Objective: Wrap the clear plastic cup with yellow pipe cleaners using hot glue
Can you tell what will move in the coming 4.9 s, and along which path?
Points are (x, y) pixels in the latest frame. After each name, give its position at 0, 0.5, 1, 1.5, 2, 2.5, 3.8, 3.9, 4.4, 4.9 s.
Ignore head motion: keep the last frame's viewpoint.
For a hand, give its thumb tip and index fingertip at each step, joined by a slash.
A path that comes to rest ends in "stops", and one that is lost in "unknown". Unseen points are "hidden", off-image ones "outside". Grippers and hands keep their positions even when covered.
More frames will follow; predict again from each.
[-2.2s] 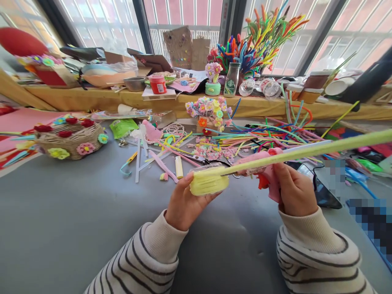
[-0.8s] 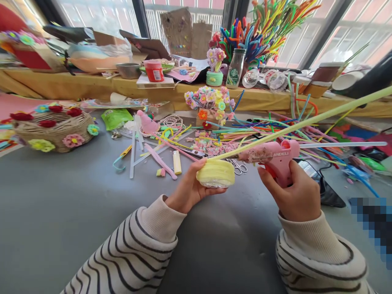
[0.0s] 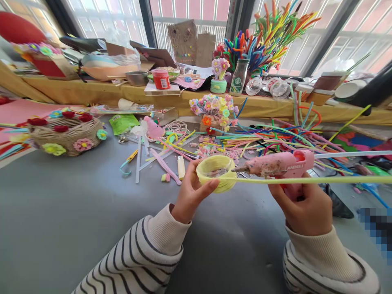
long yellow pipe cleaner: (312, 180) (311, 183) (309, 183) (307, 181) (309, 176) (310, 176) (313, 179) (313, 180) (314, 184) (309, 195)
left hand: (218, 178)/(209, 162) (219, 181)/(208, 163) (218, 179)/(208, 163) (217, 180)/(207, 163) (215, 182)/(207, 162) (214, 181)/(207, 163) (214, 181)/(206, 162) (215, 180)/(207, 162) (215, 182)/(208, 162) (207, 176)/(207, 160)
right hand: (268, 180)/(284, 191) (271, 183)/(283, 190) (273, 183)/(282, 190) (274, 182)/(282, 184) (277, 180)/(284, 181) (279, 180)/(285, 184) (278, 178)/(289, 187) (279, 177)/(289, 189) (277, 176)/(290, 192) (273, 174)/(293, 190)

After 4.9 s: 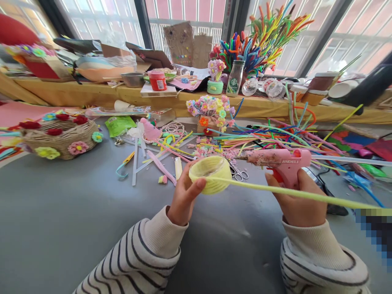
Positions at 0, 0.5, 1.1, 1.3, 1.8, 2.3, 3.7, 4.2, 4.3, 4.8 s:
clear plastic cup wrapped in yellow pipe cleaners: (211, 175) (199, 166) (203, 168) (205, 169) (213, 176) (218, 183) (222, 196) (221, 199) (221, 200) (222, 202)
pink hot glue gun: (282, 162) (274, 174) (258, 179) (258, 179) (249, 180) stops
long yellow pipe cleaner: (303, 194) (283, 96) (292, 102) (289, 115) (327, 164) (320, 171) (319, 176) (306, 174) (304, 174) (295, 174)
left hand: (203, 178)/(204, 161) (184, 160)/(195, 156) (189, 161)/(199, 156) (192, 163)/(201, 158) (207, 172)/(210, 165) (217, 181)/(214, 171) (207, 195)/(222, 175) (204, 197)/(223, 178) (205, 196)/(224, 177) (202, 196)/(228, 181)
right hand: (269, 174)/(289, 190) (266, 183)/(278, 185) (254, 185)/(265, 184) (253, 182)/(265, 178) (259, 174)/(253, 156) (261, 179)/(262, 178) (257, 183)/(258, 187) (256, 181)/(257, 186) (254, 181)/(255, 186) (249, 184)/(250, 189)

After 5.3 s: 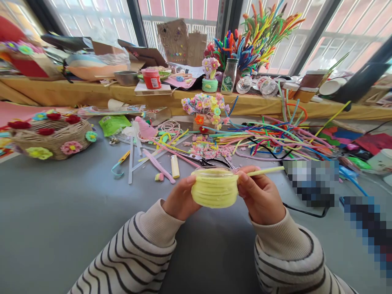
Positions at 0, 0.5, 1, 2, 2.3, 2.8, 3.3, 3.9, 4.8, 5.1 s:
clear plastic cup wrapped in yellow pipe cleaners: (214, 188) (213, 182) (214, 183) (215, 185) (215, 186) (217, 186) (226, 178) (223, 187) (220, 198) (218, 195)
long yellow pipe cleaner: (261, 172) (260, 172) (259, 173) (261, 174) (261, 173) (263, 171) (266, 169) (278, 167) (271, 167) (272, 167)
left hand: (198, 176)/(220, 182) (198, 166)/(220, 170) (204, 170)/(223, 174) (193, 173)/(224, 174) (189, 162)/(227, 174) (193, 161)/(225, 174) (180, 159)/(180, 158) (196, 163)/(198, 166) (208, 186)/(232, 186) (209, 187)/(231, 185)
right hand: (241, 174)/(238, 179) (237, 174)/(240, 177) (235, 175)/(239, 179) (237, 174)/(241, 178) (237, 174)/(241, 176) (239, 176)/(232, 180) (248, 171)/(242, 174) (247, 181)/(241, 185) (238, 186)/(233, 189) (237, 184)/(231, 185)

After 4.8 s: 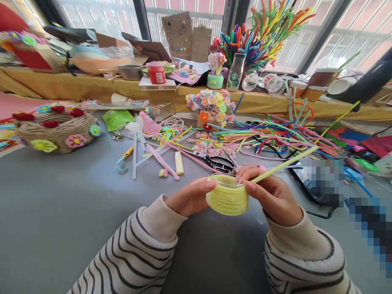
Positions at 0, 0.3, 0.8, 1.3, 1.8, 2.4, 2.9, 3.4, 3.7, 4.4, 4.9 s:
clear plastic cup wrapped in yellow pipe cleaners: (227, 195) (225, 192) (224, 188) (223, 193) (222, 201) (220, 197) (201, 161) (197, 161) (203, 163) (213, 176) (210, 174)
pink hot glue gun: hidden hidden (242, 171) (242, 171) (242, 171) (242, 171) (242, 171) (263, 173) (275, 157) stops
long yellow pipe cleaner: (282, 166) (283, 166) (287, 168) (286, 171) (279, 178) (265, 171) (224, 126) (220, 124) (234, 127) (257, 141) (264, 134)
left hand: (216, 183)/(239, 184) (216, 184)/(238, 183) (216, 179)/(236, 180) (215, 186)/(238, 180) (208, 206)/(233, 180) (201, 189)/(234, 180) (188, 152)/(203, 149) (184, 150)/(199, 148) (190, 154)/(208, 152) (214, 180)/(213, 154) (216, 189)/(206, 157)
right hand: (246, 184)/(241, 187) (245, 182)/(239, 183) (249, 177)/(248, 179) (253, 182)/(251, 186) (258, 187)/(256, 195) (255, 174)/(248, 178) (258, 171)/(269, 175) (259, 178)/(266, 178) (266, 166)/(277, 166) (258, 167)/(272, 161) (262, 172)/(273, 170)

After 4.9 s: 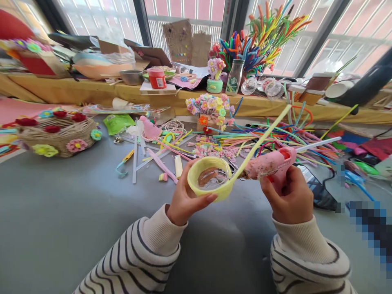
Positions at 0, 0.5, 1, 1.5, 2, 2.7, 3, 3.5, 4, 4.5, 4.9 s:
clear plastic cup wrapped in yellow pipe cleaners: (210, 179) (210, 178) (209, 178) (210, 179) (209, 178) (211, 181) (212, 181) (213, 182) (214, 186) (216, 188) (217, 189)
pink hot glue gun: (274, 165) (275, 166) (276, 166) (278, 166) (280, 162) (283, 161) (282, 161) (283, 160) (282, 160) (281, 158) (279, 159)
long yellow pipe cleaner: (262, 140) (260, 139) (261, 134) (260, 135) (258, 136) (259, 142) (263, 145) (269, 154) (277, 161) (285, 171) (291, 177)
left hand: (216, 194)/(205, 162) (216, 197)/(204, 162) (216, 195)/(204, 161) (216, 195)/(205, 161) (213, 200)/(204, 160) (217, 204)/(210, 164) (217, 205)/(212, 164) (217, 210)/(212, 163) (215, 215)/(211, 167) (215, 218)/(211, 165) (214, 219)/(211, 169)
right hand: (261, 176)/(273, 174) (264, 177)/(280, 186) (266, 177)/(281, 187) (267, 177)/(284, 189) (268, 177)/(282, 188) (268, 175)/(281, 186) (269, 175)/(282, 187) (269, 174)/(283, 187) (269, 173)/(282, 186) (267, 172)/(279, 183) (268, 173)/(272, 177)

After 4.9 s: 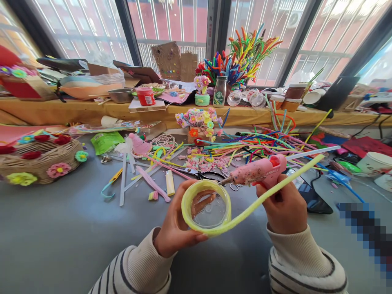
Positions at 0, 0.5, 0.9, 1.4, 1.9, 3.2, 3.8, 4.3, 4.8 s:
clear plastic cup wrapped in yellow pipe cleaners: (206, 207) (208, 203) (181, 185) (192, 189) (201, 200) (206, 228) (199, 248) (201, 250) (206, 217)
pink hot glue gun: (262, 171) (261, 169) (263, 177) (232, 199) stops
long yellow pipe cleaner: (276, 189) (273, 196) (227, 132) (255, 146) (266, 172) (268, 197) (266, 209) (263, 207) (262, 193)
left hand: (204, 241)/(200, 185) (206, 235)/(203, 185) (158, 184)/(179, 170) (176, 185)/(195, 174) (190, 201)/(205, 183) (184, 232)/(214, 200) (184, 254)/(211, 216) (191, 239)/(212, 217) (185, 201)/(222, 197)
right hand: (257, 183)/(262, 187) (254, 181)/(271, 194) (256, 186)/(267, 189) (250, 194)/(251, 179) (251, 183)/(249, 192) (240, 207)/(240, 215) (235, 226)/(240, 230) (234, 226)/(238, 229) (237, 196)/(239, 204)

